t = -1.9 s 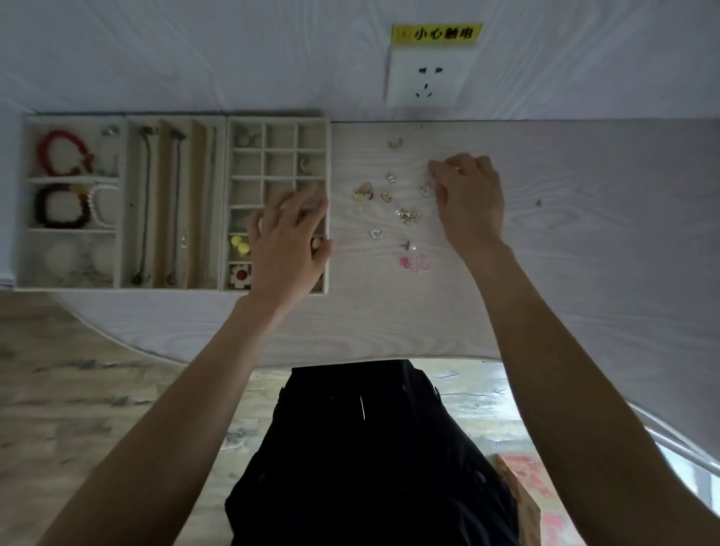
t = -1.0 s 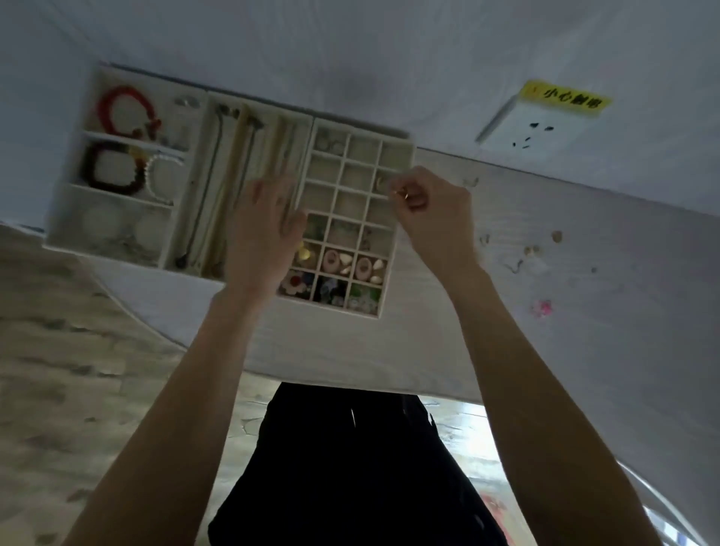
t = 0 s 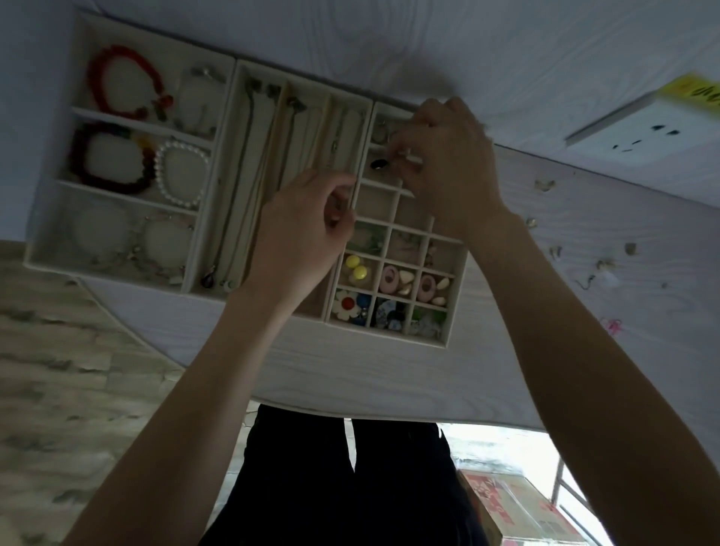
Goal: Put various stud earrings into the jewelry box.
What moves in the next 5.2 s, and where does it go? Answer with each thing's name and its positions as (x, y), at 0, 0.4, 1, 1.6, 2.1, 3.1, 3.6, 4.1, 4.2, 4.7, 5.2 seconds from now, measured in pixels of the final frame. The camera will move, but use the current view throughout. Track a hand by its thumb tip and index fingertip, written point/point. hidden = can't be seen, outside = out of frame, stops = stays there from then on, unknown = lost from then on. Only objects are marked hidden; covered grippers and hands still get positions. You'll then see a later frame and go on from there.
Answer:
tiny dark stud earring: (505, 237) (505, 237) (505, 237) (505, 237) (505, 237) (505, 237) (505, 237) (514, 233) (519, 232) (487, 217) (385, 179)
left hand: (353, 205)/(356, 177) (353, 207)/(355, 179) (351, 207)/(354, 178) (350, 211)/(352, 181) (350, 211)/(351, 182) (404, 243)/(402, 200) (393, 235)/(395, 202) (393, 237)/(395, 201) (392, 237)/(396, 200) (369, 218)/(371, 188) (346, 208)/(351, 180)
right hand: (399, 162)/(392, 155) (377, 152)/(374, 150) (387, 164)/(375, 144) (379, 148)/(383, 138) (378, 156)/(390, 155) (545, 266)/(552, 247) (520, 255)/(521, 233) (516, 235)/(515, 234) (520, 233)/(521, 239) (498, 220)/(490, 213) (387, 177)/(392, 171)

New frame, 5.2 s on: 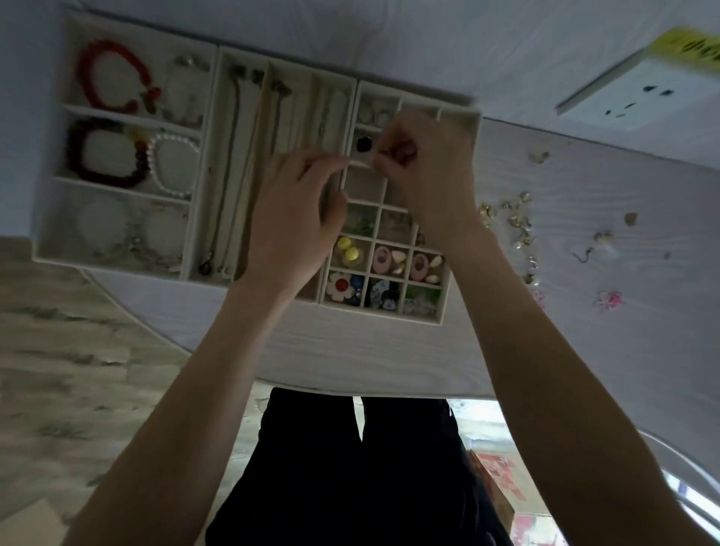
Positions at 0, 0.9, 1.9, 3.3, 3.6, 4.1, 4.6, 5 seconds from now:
tiny dark stud earring: (372, 159) (356, 153) (368, 154) (364, 155) (366, 155) (370, 156) (373, 157) (376, 159)
right hand: (375, 156)/(379, 150) (357, 148)/(362, 141) (375, 150)/(375, 152) (367, 141)/(362, 139) (360, 146)/(366, 135) (369, 135)/(377, 134) (376, 143)/(378, 144) (387, 131)/(391, 132)

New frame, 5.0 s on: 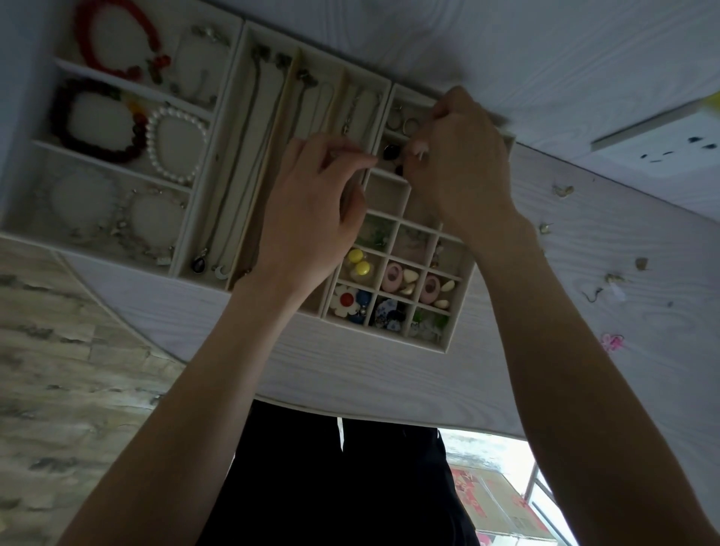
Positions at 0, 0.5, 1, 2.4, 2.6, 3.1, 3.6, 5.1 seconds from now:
tiny dark stud earring: (399, 170) (394, 167) (379, 163) (385, 165) stops
pink flower earring: hidden hidden hidden (516, 320) (516, 320) (545, 313) (537, 324) (458, 221)
left hand: (353, 184)/(362, 159) (348, 186)/(358, 161) (350, 185)/(359, 161) (467, 296)/(455, 238) (469, 314)/(465, 255) (467, 311)/(467, 256) (535, 358)/(528, 329) (443, 227)/(444, 218)
right hand: (415, 142)/(418, 144) (401, 147)/(385, 147) (385, 147)/(375, 148) (561, 318)/(553, 310) (530, 327)/(539, 311) (562, 339)/(571, 317) (555, 335)/(567, 322) (498, 230)/(485, 221)

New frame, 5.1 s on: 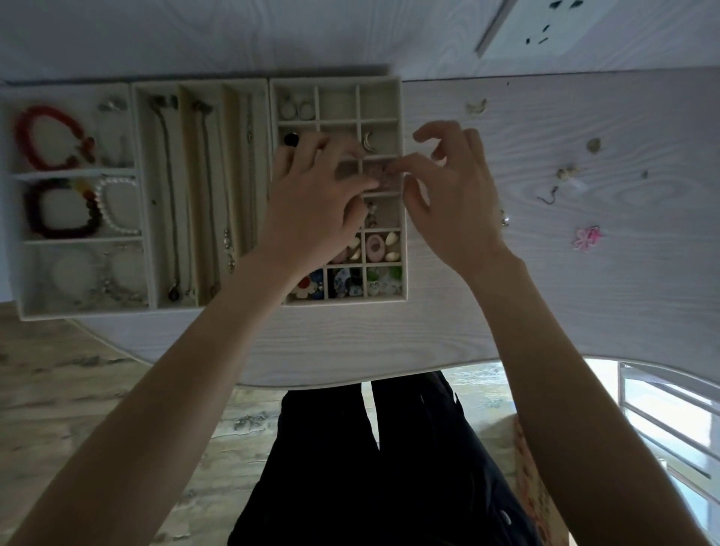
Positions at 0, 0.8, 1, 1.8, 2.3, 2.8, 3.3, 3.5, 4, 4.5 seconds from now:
pink flower earring: (585, 238) (585, 238) (585, 238) (585, 238) (585, 238) (585, 238) (589, 232) (544, 256) (388, 197) (379, 178)
left hand: (360, 187)/(366, 178) (358, 194)/(357, 187) (356, 193)/(357, 186) (355, 191)/(358, 183) (358, 190)/(364, 180) (377, 204)/(381, 185) (409, 242)/(402, 190) (408, 244)/(401, 192) (407, 204)/(405, 167) (345, 169)/(353, 143)
right hand: (412, 170)/(400, 167) (401, 151)/(405, 152) (396, 165)/(400, 164) (405, 156)/(400, 144) (395, 181)/(391, 182) (498, 201)/(487, 179) (584, 246)/(585, 230) (544, 256)/(555, 251) (409, 194)/(410, 193) (415, 198)/(403, 169)

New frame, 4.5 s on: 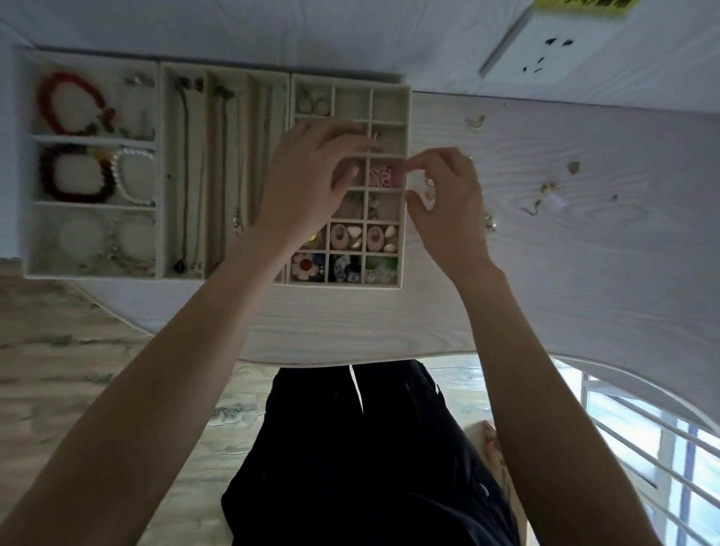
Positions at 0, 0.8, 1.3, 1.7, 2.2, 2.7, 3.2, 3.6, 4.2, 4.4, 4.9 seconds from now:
white pendant earring with hook: hidden hidden hidden hidden (547, 199) (491, 212) (386, 208) (390, 211) (384, 210) stops
left hand: (354, 163)/(364, 141) (365, 175)/(370, 169) (368, 176)/(369, 172) (371, 180)/(376, 170) (408, 234)/(401, 188) (374, 230)/(371, 207) (333, 233)/(330, 215) (306, 227)/(305, 209) (358, 216)/(365, 203) (366, 206)/(368, 199) (356, 203)/(358, 195)
right hand: (415, 197)/(407, 169) (395, 174)/(398, 174) (398, 177)/(404, 180) (434, 173)/(435, 175) (563, 197)/(572, 182) (502, 218)/(493, 201) (400, 202)/(393, 195) (400, 200)/(385, 196) (428, 197)/(423, 189) (404, 205)/(409, 207) (400, 201)/(401, 207)

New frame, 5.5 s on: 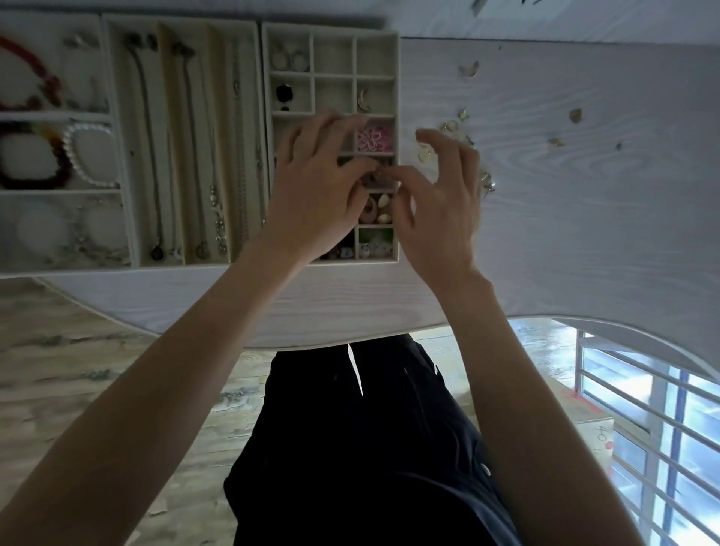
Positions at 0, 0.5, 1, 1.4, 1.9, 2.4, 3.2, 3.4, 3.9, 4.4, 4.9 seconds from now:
small oval black stud earring: hidden hidden hidden hidden hidden hidden hidden hidden hidden (373, 94) (326, 102)
left hand: (363, 173)/(362, 166) (365, 176)/(362, 170) (335, 165)/(339, 161) (354, 184)/(360, 183) (395, 171)/(390, 157) (399, 205)/(396, 163) (397, 209)/(396, 167) (400, 209)/(396, 166) (390, 196)/(384, 167) (263, 145)/(266, 120) (269, 139)/(266, 107)
right hand: (406, 183)/(391, 181) (405, 168)/(397, 170) (404, 170)/(398, 172) (401, 171)/(398, 178) (468, 169)/(453, 154) (486, 177)/(484, 168) (426, 144)/(432, 118) (423, 154)/(440, 139) (439, 145)/(440, 155) (380, 98)/(368, 85) (358, 85)/(351, 82)

